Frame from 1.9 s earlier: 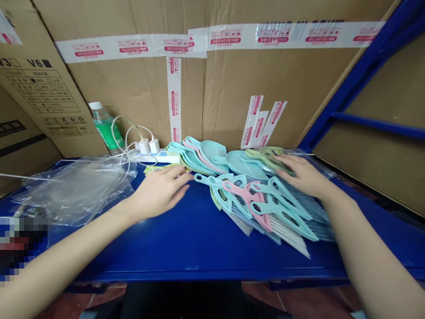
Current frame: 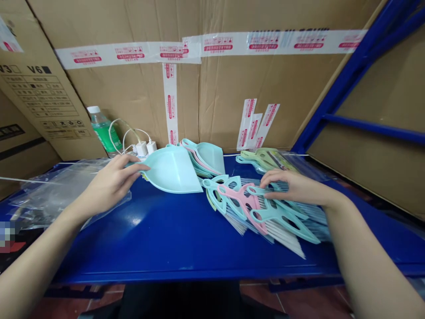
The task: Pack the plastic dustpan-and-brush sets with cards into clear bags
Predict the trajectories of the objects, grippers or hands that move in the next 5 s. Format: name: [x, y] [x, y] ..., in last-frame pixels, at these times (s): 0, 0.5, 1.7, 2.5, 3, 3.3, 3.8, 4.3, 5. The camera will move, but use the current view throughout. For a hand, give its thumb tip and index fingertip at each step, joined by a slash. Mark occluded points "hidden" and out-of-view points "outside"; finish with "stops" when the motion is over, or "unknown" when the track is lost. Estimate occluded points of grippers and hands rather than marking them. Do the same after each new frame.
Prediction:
light teal plastic dustpan: [171, 170] [161, 195] [182, 234] [184, 237] [183, 229] [183, 229] [183, 229] [181, 229] [179, 230]
light teal hand brush: [282, 200] [282, 194] [196, 228] [185, 218] [184, 224] [184, 225] [183, 223] [182, 223] [178, 223]
left hand: [139, 173]/[151, 172] [127, 188]/[139, 192] [148, 220]/[159, 193] [150, 231]/[162, 200] [150, 226]/[169, 216] [150, 227]/[169, 217] [150, 226]/[169, 217] [150, 226]/[168, 218] [148, 229]/[160, 222]
right hand: [259, 197]/[261, 194] [254, 180]/[257, 180] [165, 217]/[166, 216] [151, 220]/[147, 219] [234, 164]/[231, 155] unknown

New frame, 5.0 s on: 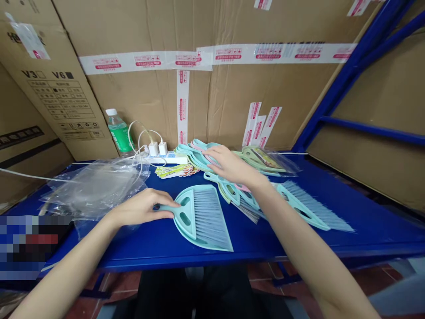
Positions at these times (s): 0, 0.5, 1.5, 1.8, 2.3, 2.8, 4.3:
light teal plastic dustpan: [201, 219] [199, 225] [197, 225] [193, 225] [189, 224] [187, 224] [185, 221]
light teal hand brush: [197, 214] [194, 217] [192, 218] [188, 218] [184, 218] [183, 218] [182, 214]
left hand: [176, 218]/[184, 212] [171, 198]/[170, 202] [177, 208]/[168, 216] [171, 207]/[161, 215] [165, 208]/[158, 215] [165, 206]/[167, 210] [163, 181]/[175, 182]
right hand: [208, 164]/[197, 157] [192, 230]/[177, 200] [189, 234]/[176, 204] [185, 233]/[174, 204] [188, 223]/[180, 200] [190, 214]/[180, 199] [187, 210]/[179, 193]

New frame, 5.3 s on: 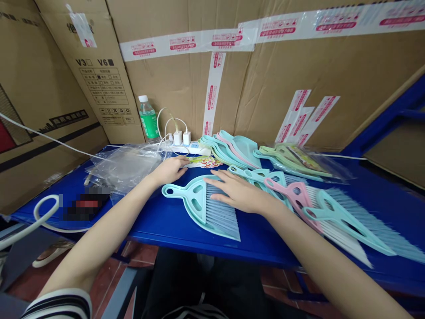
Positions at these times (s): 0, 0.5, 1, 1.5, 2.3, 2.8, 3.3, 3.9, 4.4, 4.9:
yellow printed label card: [201, 161] [205, 162] [210, 201] [219, 203] [223, 205] [225, 210] [225, 213] [223, 200] stops
clear plastic bag: hidden hidden hidden hidden hidden hidden hidden [132, 169] [134, 169] [142, 169]
left hand: [185, 168]/[191, 167] [191, 167]/[197, 170] [207, 179]/[208, 187] [208, 186]/[210, 192] [196, 179]/[203, 187] [172, 161]/[176, 162] [159, 164]/[152, 157] [156, 164]/[156, 163] [166, 169]/[172, 167] [173, 177]/[182, 179]
right hand: [209, 196]/[202, 181] [221, 169]/[211, 164] [211, 178]/[203, 165] [215, 183]/[205, 169] [220, 187]/[211, 174] [206, 210]/[199, 178] [192, 221]/[186, 188] [192, 232]/[182, 194] [192, 238]/[179, 197] [193, 235]/[181, 197]

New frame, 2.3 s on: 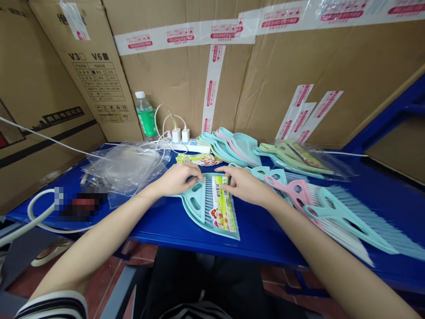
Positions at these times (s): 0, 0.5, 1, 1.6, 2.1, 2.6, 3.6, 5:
yellow printed label card: [222, 204] [224, 209] [224, 212] [222, 199] [223, 198] [223, 198] [227, 195] [227, 195]
clear plastic bag: hidden hidden hidden [129, 167] [132, 168] [139, 168] [137, 170] [124, 169]
left hand: [194, 178]/[202, 186] [170, 159]/[175, 160] [157, 162]/[150, 155] [154, 162]/[154, 161] [164, 167]/[170, 165] [172, 175]/[181, 178] [162, 171]/[172, 174] [145, 161]/[150, 159]
right hand: [219, 185]/[210, 172] [204, 210]/[198, 176] [191, 221]/[184, 186] [190, 232]/[181, 193] [190, 238]/[178, 196] [192, 235]/[180, 196] [197, 228]/[187, 193] [198, 228]/[187, 193]

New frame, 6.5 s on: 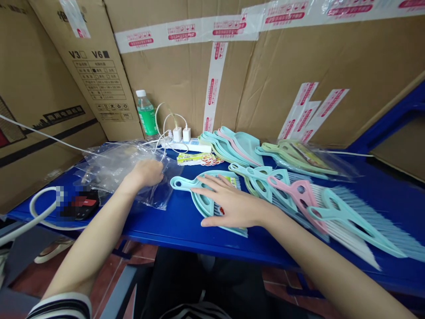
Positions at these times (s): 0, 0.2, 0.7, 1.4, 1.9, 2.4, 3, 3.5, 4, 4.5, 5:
light teal plastic dustpan: [216, 204] [216, 204] [216, 203] [216, 203] [216, 203] [215, 203] [213, 200] [213, 197] stops
clear plastic bag: [138, 175] [141, 176] [149, 178] [155, 180] [158, 182] [159, 182] [164, 183] [164, 183] [164, 184] [163, 186] [160, 188]
left hand: [163, 176]/[161, 178] [162, 175]/[160, 181] [174, 172]/[172, 178] [179, 173]/[174, 178] [180, 174]/[175, 178] [181, 174]/[178, 179] [190, 175]/[184, 179] [185, 173]/[181, 176] [185, 171]/[184, 176] [187, 188]/[197, 182] [189, 187]/[199, 171]

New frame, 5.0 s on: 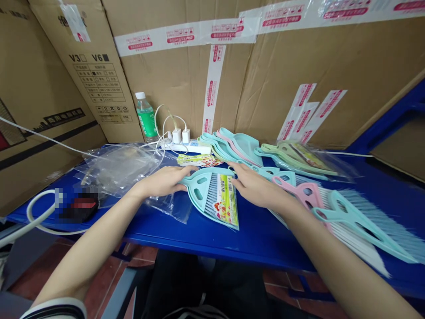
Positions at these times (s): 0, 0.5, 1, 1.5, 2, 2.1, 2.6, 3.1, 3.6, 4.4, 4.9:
light teal plastic dustpan: [212, 198] [207, 182] [208, 183] [209, 181] [208, 182] [208, 182] [208, 180] [208, 179] [206, 183] [197, 181] [194, 181]
light teal hand brush: [209, 191] [203, 180] [204, 181] [204, 180] [202, 180] [202, 180] [203, 178] [204, 177] [202, 181] [194, 179] [190, 180]
yellow printed label card: [225, 198] [219, 185] [217, 182] [217, 181] [215, 182] [214, 182] [216, 181] [217, 180] [214, 184] [209, 185] [207, 184]
clear plastic bag: [160, 190] [158, 183] [157, 185] [165, 182] [174, 184] [174, 184] [174, 182] [177, 177] [180, 181] [182, 181] [184, 181]
left hand: [189, 188]/[198, 172] [183, 180]/[191, 166] [181, 183]/[192, 167] [178, 169]/[189, 160] [192, 169]/[200, 159] [192, 168]/[199, 158] [156, 158]/[157, 162] [164, 167]/[168, 173] [165, 173]/[167, 178] [157, 168]/[160, 172] [155, 168]/[158, 172]
right hand: [230, 176]/[220, 165] [224, 170]/[222, 152] [216, 179]/[228, 156] [216, 177]/[224, 155] [214, 178]/[215, 155] [214, 178]/[213, 157] [216, 177]/[214, 159] [217, 175]/[216, 157] [214, 175]/[216, 158] [215, 175]/[217, 159] [213, 181]/[209, 167]

